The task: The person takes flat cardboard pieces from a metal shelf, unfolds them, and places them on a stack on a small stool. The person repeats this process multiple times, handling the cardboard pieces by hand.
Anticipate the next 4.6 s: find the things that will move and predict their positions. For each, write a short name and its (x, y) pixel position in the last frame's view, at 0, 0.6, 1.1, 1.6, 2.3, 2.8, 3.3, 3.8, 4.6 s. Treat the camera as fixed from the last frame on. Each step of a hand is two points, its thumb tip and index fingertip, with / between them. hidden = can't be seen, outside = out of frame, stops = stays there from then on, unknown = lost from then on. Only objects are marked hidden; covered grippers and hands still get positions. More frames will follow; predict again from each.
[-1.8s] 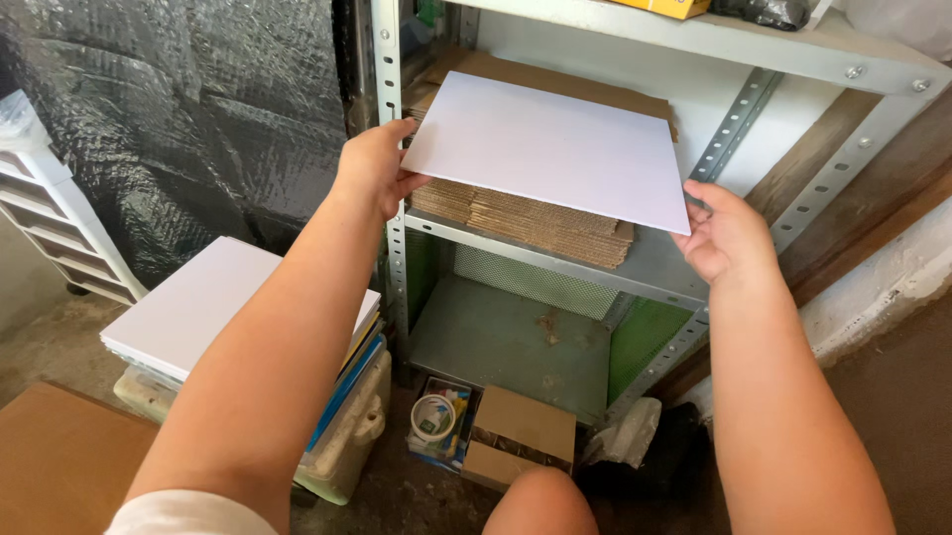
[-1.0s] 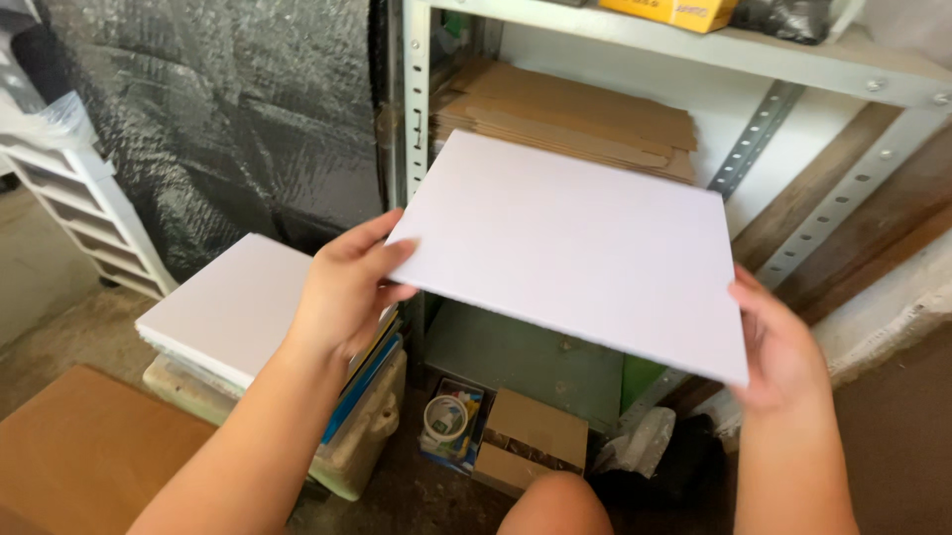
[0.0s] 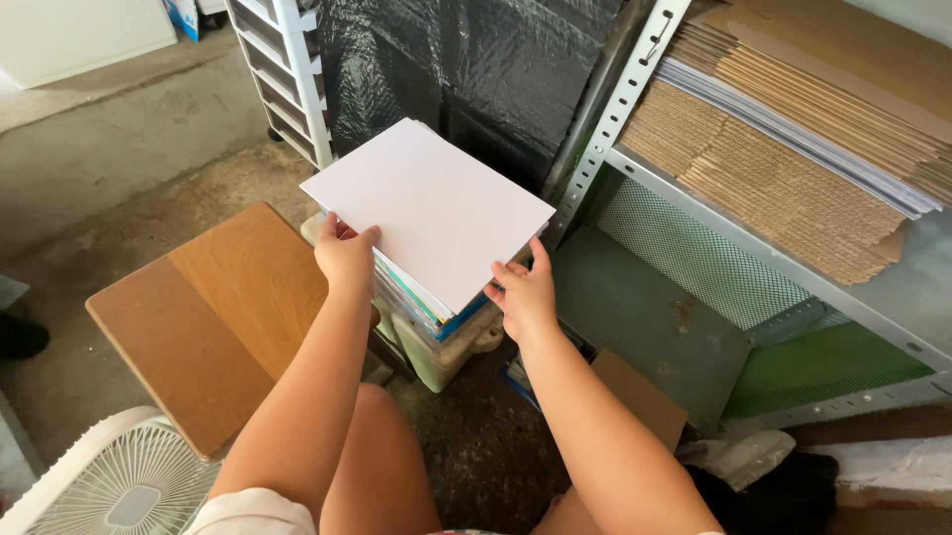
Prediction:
stack of flat cardboard and white sheets: (788, 141) (788, 141) (788, 141) (788, 141) (793, 133) (791, 132) (794, 131) (806, 138) (808, 135)
left hand: (385, 231)/(332, 214) (394, 231)/(338, 209) (391, 227)/(339, 206) (450, 196)/(420, 168) (730, 184)/(669, 97) (754, 151)/(657, 81) (754, 155)/(657, 74) (767, 166)/(667, 70) (745, 170)/(648, 86)
right hand: (497, 269)/(538, 245) (492, 273)/(530, 260) (487, 277)/(522, 263) (782, 289)/(811, 281) (891, 216)/(886, 222) (905, 246)/(891, 259) (893, 233)/(888, 248) (913, 233)/(902, 244) (849, 282)/(855, 295)

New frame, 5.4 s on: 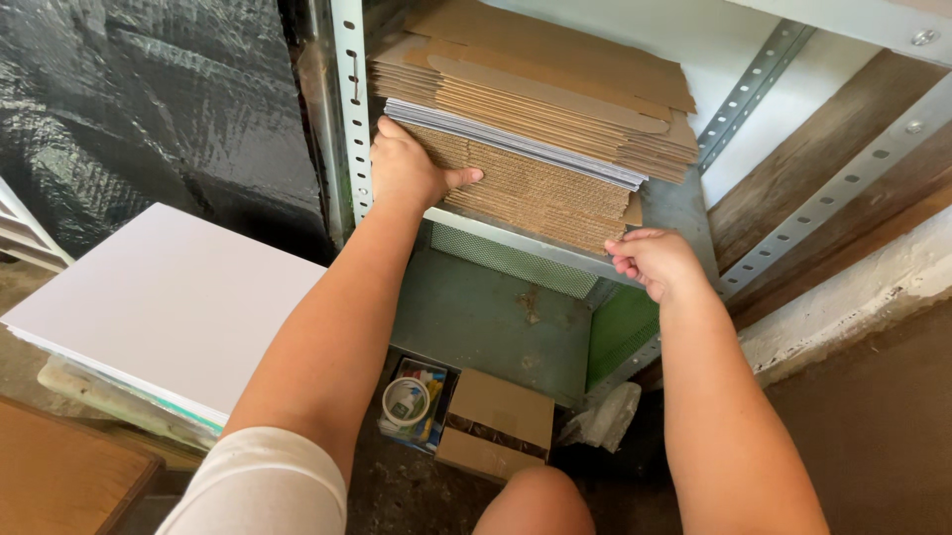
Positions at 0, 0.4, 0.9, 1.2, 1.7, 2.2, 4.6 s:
stack of flat cardboard and white sheets: (521, 137) (530, 142) (530, 148) (531, 145) (524, 144) (541, 153) (562, 157)
wooden stool: (62, 479) (62, 479) (62, 479) (62, 479) (62, 479) (62, 479) outside
left hand: (491, 187)/(385, 127) (495, 204)/(395, 137) (485, 197)/(380, 129) (485, 195)/(385, 125) (479, 192)/(387, 127) (491, 202)/(397, 137) outside
right hand: (603, 247)/(614, 247) (620, 249)/(628, 245) (616, 223)/(626, 242) (647, 219)/(653, 223) (631, 220)/(630, 222) (655, 218)/(644, 236) unknown

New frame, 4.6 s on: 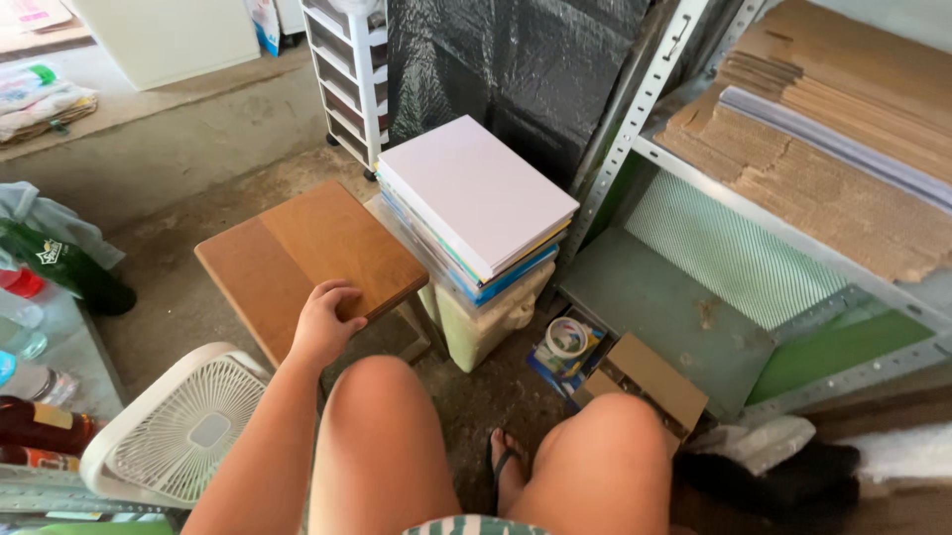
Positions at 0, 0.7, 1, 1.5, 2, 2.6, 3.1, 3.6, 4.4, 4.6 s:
wooden stool: (309, 263) (336, 260) (338, 263) (326, 259) (404, 247) stops
die-cut cardboard box blank: (870, 67) (870, 67) (870, 67) (870, 67) (870, 67) (870, 67) (908, 79) (905, 88) (886, 91) (903, 94)
left hand: (371, 326)/(364, 295) (375, 328)/(364, 291) (369, 333)/(366, 289) (360, 329)/(368, 278) (430, 271)/(421, 244) (834, 122)/(862, 81) (871, 67)/(800, 108) (837, 110)/(806, 117) (806, 111)/(787, 120) (812, 117)/(803, 127)

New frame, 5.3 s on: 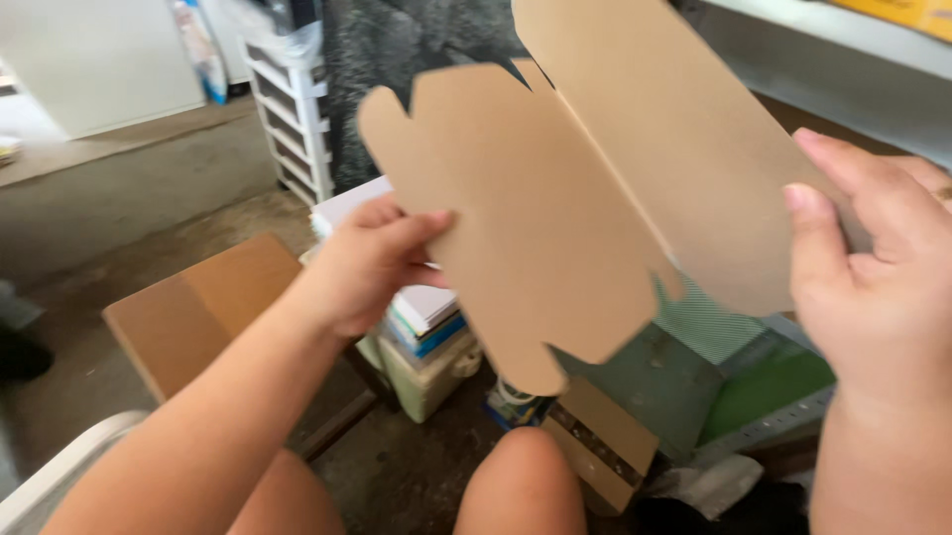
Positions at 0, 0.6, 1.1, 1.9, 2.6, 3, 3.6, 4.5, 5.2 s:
die-cut cardboard box blank: (602, 186) (272, 296) (273, 324) (268, 326) (282, 309) stops
left hand: (449, 230)/(465, 225) (90, 297)/(84, 296) (121, 350)/(70, 333) (335, 339)/(298, 317) (338, 328)/(302, 309) (335, 327)/(304, 307) (2, 332)/outside outside outside
right hand: (807, 192)/(814, 142) (406, 288)/(409, 280) (398, 317)/(392, 307) (392, 328)/(400, 305) (401, 332)/(409, 303) (401, 335)/(409, 301) (399, 334)/(402, 297) (407, 331)/(413, 299) (407, 329)/(413, 299)

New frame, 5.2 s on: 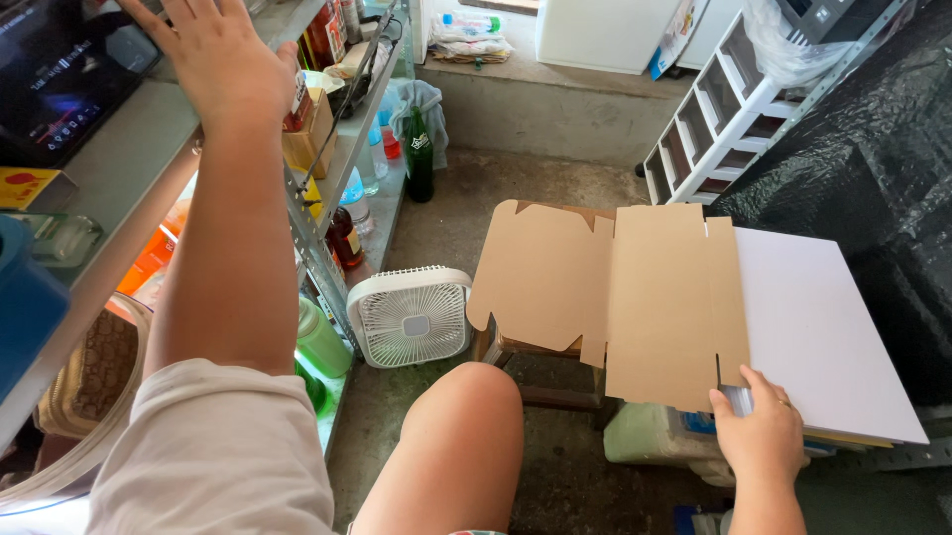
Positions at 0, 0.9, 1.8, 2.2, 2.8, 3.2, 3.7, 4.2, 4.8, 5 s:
left hand: (295, 44)/outside (590, 179)/(581, 147) outside outside outside outside outside outside outside outside/(944, 422)
right hand: (720, 399)/(746, 376) outside/(932, 528) outside outside outside unknown

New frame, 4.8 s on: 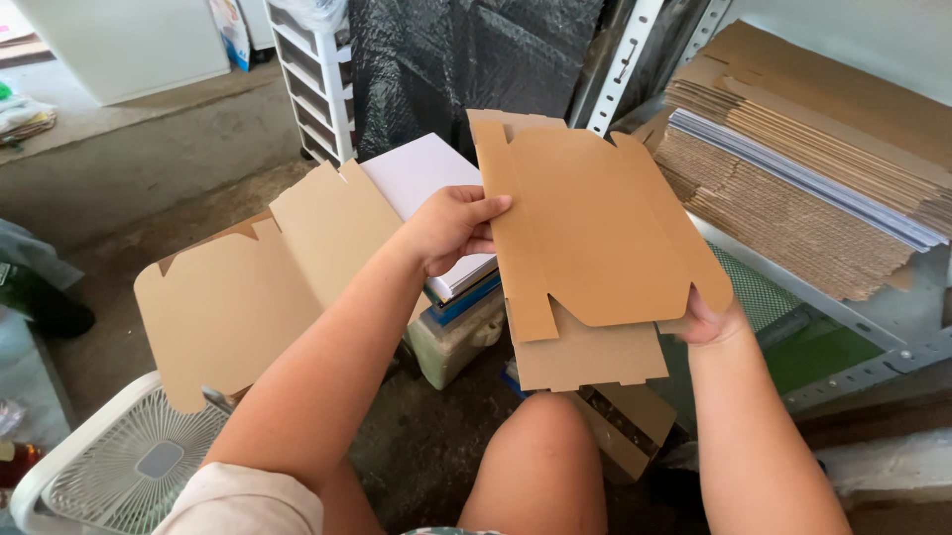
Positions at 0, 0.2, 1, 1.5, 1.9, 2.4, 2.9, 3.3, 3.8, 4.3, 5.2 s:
die-cut cardboard box blank: (595, 238) (585, 243) (520, 231) (438, 217) (288, 215) (264, 266) (273, 269) (269, 267) (283, 265) stops
left hand: (515, 204)/(520, 215) (510, 206)/(509, 211) (620, 263)/(594, 231) (551, 206)/(558, 197) (103, 201)/(140, 161) (116, 344)/(109, 315) (162, 354)/(150, 331) (178, 328)/(162, 303) (221, 486)/(242, 497) (289, 471)/(300, 506) (393, 338)/(377, 343)
right hand: (651, 274)/(641, 251) (647, 271)/(642, 262) (600, 243)/(573, 237) (518, 258)/(496, 241) (452, 238)/(453, 212) (390, 227)/(388, 211) (396, 245)/(393, 234) (398, 253)/(396, 236) (523, 327)/(522, 312) (533, 354)/(533, 337) (528, 352)/(528, 340)

